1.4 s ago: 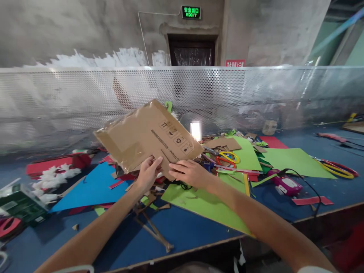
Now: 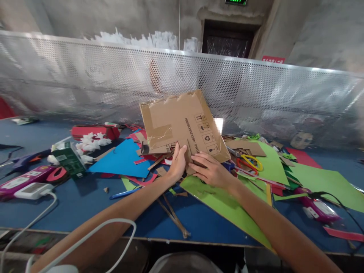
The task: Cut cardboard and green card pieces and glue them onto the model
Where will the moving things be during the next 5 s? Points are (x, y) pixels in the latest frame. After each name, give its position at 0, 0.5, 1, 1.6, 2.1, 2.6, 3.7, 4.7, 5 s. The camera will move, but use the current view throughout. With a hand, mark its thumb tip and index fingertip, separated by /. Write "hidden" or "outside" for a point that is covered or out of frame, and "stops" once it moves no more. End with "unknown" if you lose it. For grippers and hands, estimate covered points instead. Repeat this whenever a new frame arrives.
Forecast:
large printed cardboard sheet: (181, 127) (179, 128) (184, 127) (184, 124) (180, 124) (186, 129) (173, 123) (175, 122) (181, 128)
right hand: (195, 174)/(188, 165) (195, 173)/(189, 164) (196, 176)/(187, 176) (194, 175)/(189, 176) (198, 169)/(188, 167) (196, 173)/(188, 171) (233, 147)/(230, 146) (232, 151)/(232, 148) (224, 142)/(220, 143)

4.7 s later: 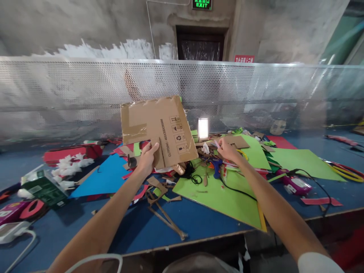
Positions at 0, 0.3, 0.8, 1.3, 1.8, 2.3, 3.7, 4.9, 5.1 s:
large printed cardboard sheet: (158, 130) (165, 134) (167, 139) (168, 138) (166, 136) (167, 135) (166, 137) (154, 134) (154, 131)
pink pen: (215, 144) (211, 147) (173, 132) (174, 137) (170, 139) (174, 137) (174, 139) (176, 164) (170, 153)
cardboard model: (155, 166) (148, 161) (150, 157) (151, 156) (149, 156) (149, 156) (148, 157) (139, 162) (139, 161)
left hand: (160, 143)/(160, 140) (166, 147)/(166, 144) (172, 153)/(171, 149) (172, 153)/(172, 149) (172, 152)/(171, 149) (172, 152)/(172, 149) (170, 152)/(170, 149) (161, 147)/(160, 145) (162, 147)/(162, 144)
right hand: (219, 148)/(218, 145) (208, 141)/(205, 143) (165, 131)/(170, 139) (167, 141)/(167, 144) (165, 144)/(166, 147) (169, 143)/(169, 146) (170, 143)/(170, 146) (171, 166)/(168, 167) (166, 154)/(161, 149)

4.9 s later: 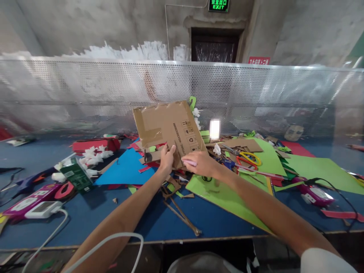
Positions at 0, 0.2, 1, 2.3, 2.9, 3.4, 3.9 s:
large printed cardboard sheet: (169, 132) (170, 129) (162, 129) (181, 127) (160, 124) (175, 125) (190, 145)
pink pen: (190, 162) (185, 151) (192, 166) hidden hidden hidden hidden
cardboard model: (159, 157) (160, 156) (158, 161) (185, 162) (185, 162) (185, 162) hidden
left hand: (176, 144)/(175, 143) (177, 145)/(176, 142) (170, 141)/(168, 138) (173, 142)/(181, 145) (161, 137)/(169, 138) unknown
right hand: (185, 164)/(183, 165) (181, 152)/(176, 147) (187, 165)/(183, 163) (217, 142)/(217, 138) (233, 154)/(230, 156) (222, 135)/(221, 133) (229, 136)/(227, 134)

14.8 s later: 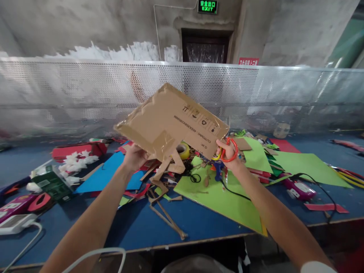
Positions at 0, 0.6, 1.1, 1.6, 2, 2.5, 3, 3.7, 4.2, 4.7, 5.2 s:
large printed cardboard sheet: (169, 123) (171, 130) (136, 121) (140, 122) (142, 118) (142, 118) (141, 118) (141, 116) (140, 117) (141, 116) (138, 113)
scissors with orange and yellow handles: (225, 149) (213, 152) (211, 156) (209, 160) (206, 161) (205, 161) stops
left hand: (152, 144)/(151, 140) (187, 154)/(184, 151) (167, 142)/(165, 142) (170, 143)/(168, 142) (173, 144)/(171, 143) (173, 144)/(170, 143) (172, 144)/(170, 143) (172, 144)/(170, 144) (171, 144)/(169, 144) (171, 145)/(169, 144) (173, 145)/(173, 145)
right hand: (215, 141)/(220, 145) (201, 147)/(204, 152) unknown

